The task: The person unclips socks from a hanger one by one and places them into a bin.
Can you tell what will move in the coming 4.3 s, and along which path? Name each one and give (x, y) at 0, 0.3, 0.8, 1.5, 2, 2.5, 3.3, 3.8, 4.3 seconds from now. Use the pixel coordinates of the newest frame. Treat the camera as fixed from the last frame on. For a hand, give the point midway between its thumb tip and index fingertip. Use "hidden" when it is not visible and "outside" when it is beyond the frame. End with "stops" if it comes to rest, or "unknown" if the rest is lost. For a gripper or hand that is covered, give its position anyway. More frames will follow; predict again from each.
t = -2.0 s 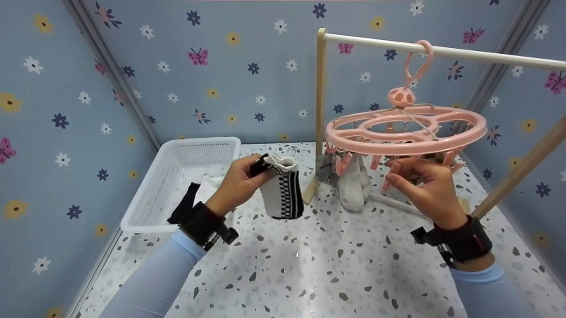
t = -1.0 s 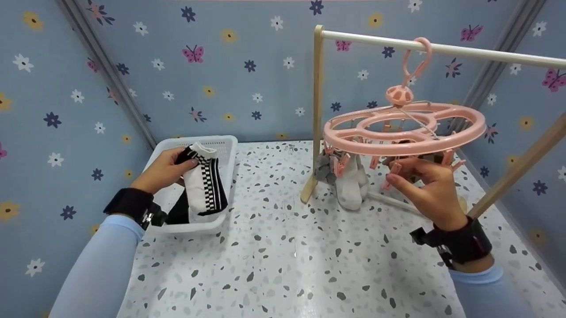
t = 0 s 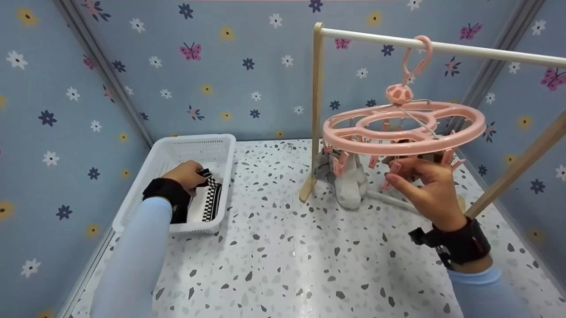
left hand: (198, 177) (196, 183) (201, 166) (297, 134) (333, 139) (342, 145) (352, 154) (365, 161) (343, 136)
right hand: (381, 169) (382, 169) (380, 169) (381, 168) (380, 169) (375, 169) (398, 153) (372, 151) (385, 157)

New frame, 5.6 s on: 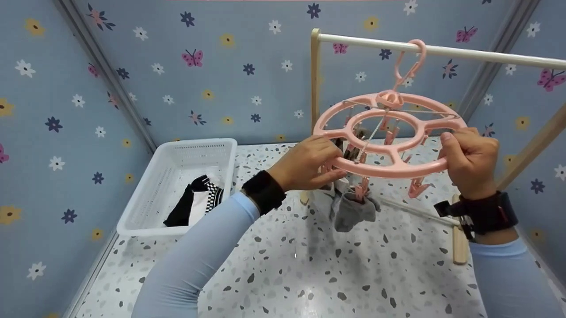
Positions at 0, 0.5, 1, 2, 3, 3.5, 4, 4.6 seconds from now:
pink round clip hanger: (389, 133) (381, 130) (383, 130) (383, 129) (397, 127) (406, 125) stops
left hand: (337, 164) (341, 167) (345, 167) (342, 166) (342, 168) (337, 167) (342, 191) (351, 205)
right hand: (439, 144) (436, 129) (424, 167) (363, 180) (359, 183) stops

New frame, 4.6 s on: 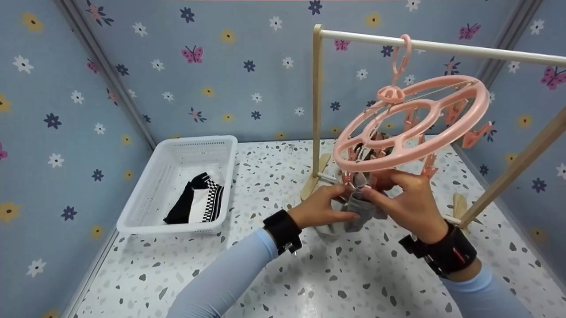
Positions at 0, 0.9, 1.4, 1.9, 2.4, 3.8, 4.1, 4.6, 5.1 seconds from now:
gray socks: (363, 211) (357, 208) (351, 212) (335, 210) (284, 188) (214, 183) (212, 197) stops
left hand: (352, 203) (349, 202) (341, 206) (323, 203) (279, 180) (204, 176) (204, 187) (201, 182) (254, 150)

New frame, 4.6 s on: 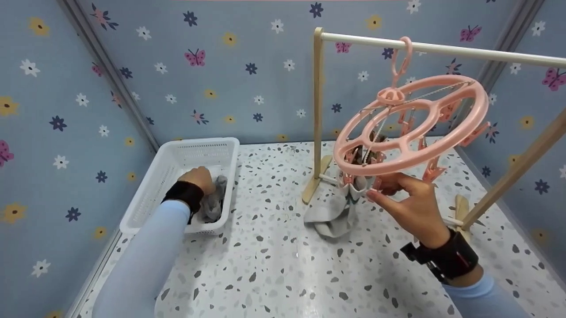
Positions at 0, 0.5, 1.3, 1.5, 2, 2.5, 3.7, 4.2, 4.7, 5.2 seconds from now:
pink round clip hanger: (408, 124) (408, 124) (408, 124) (408, 124) (407, 123) (394, 126) (388, 129) (386, 131) stops
left hand: (203, 183) (256, 151) (337, 156) (347, 162) (348, 166) (349, 169) (355, 168) (329, 144) (329, 163) (337, 170)
right hand: (365, 186) (364, 186) (364, 186) (364, 186) (367, 186) (380, 180) (384, 168) (406, 166) (423, 158) (426, 146)

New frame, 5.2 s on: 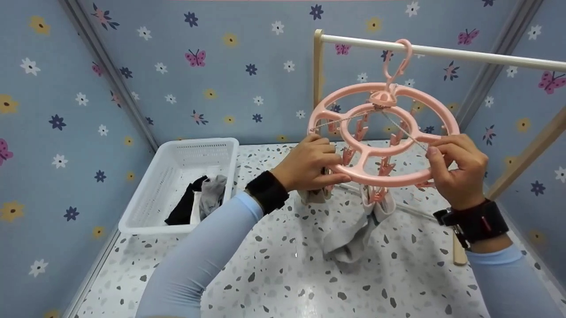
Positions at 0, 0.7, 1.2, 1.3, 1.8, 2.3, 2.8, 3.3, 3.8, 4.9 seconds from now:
pink round clip hanger: (382, 132) (383, 131) (383, 131) (383, 131) (384, 131) (398, 130) (408, 128) (399, 129) stops
white socks with dark stripe: (356, 229) (356, 229) (356, 229) (356, 229) (356, 229) (356, 229) (356, 229) (353, 229) (350, 230) (333, 221)
left hand: (337, 171) (337, 169) (337, 168) (337, 168) (336, 168) (332, 161) (336, 191) (347, 198) (350, 208) (329, 201)
right hand: (425, 147) (391, 189) (373, 192) (371, 192) (366, 189) (360, 188) (360, 189) (355, 190) (355, 191) (363, 189)

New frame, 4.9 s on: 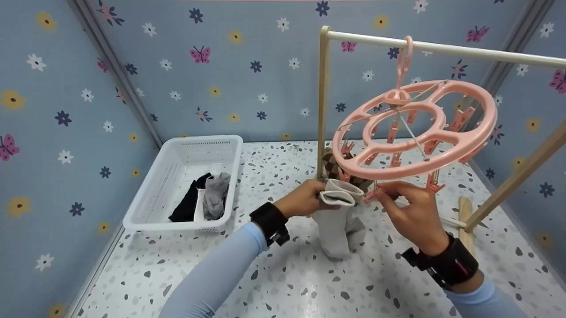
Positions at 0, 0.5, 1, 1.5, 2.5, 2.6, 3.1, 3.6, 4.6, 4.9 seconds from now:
white socks with dark stripe: (338, 220) (308, 203) (257, 173) (207, 172) (183, 189) (183, 188) (185, 193) (184, 200) stops
left hand: (334, 200) (304, 185) (252, 150) (202, 143) (182, 159) (180, 160) (172, 168) (192, 168) (312, 146) (333, 152)

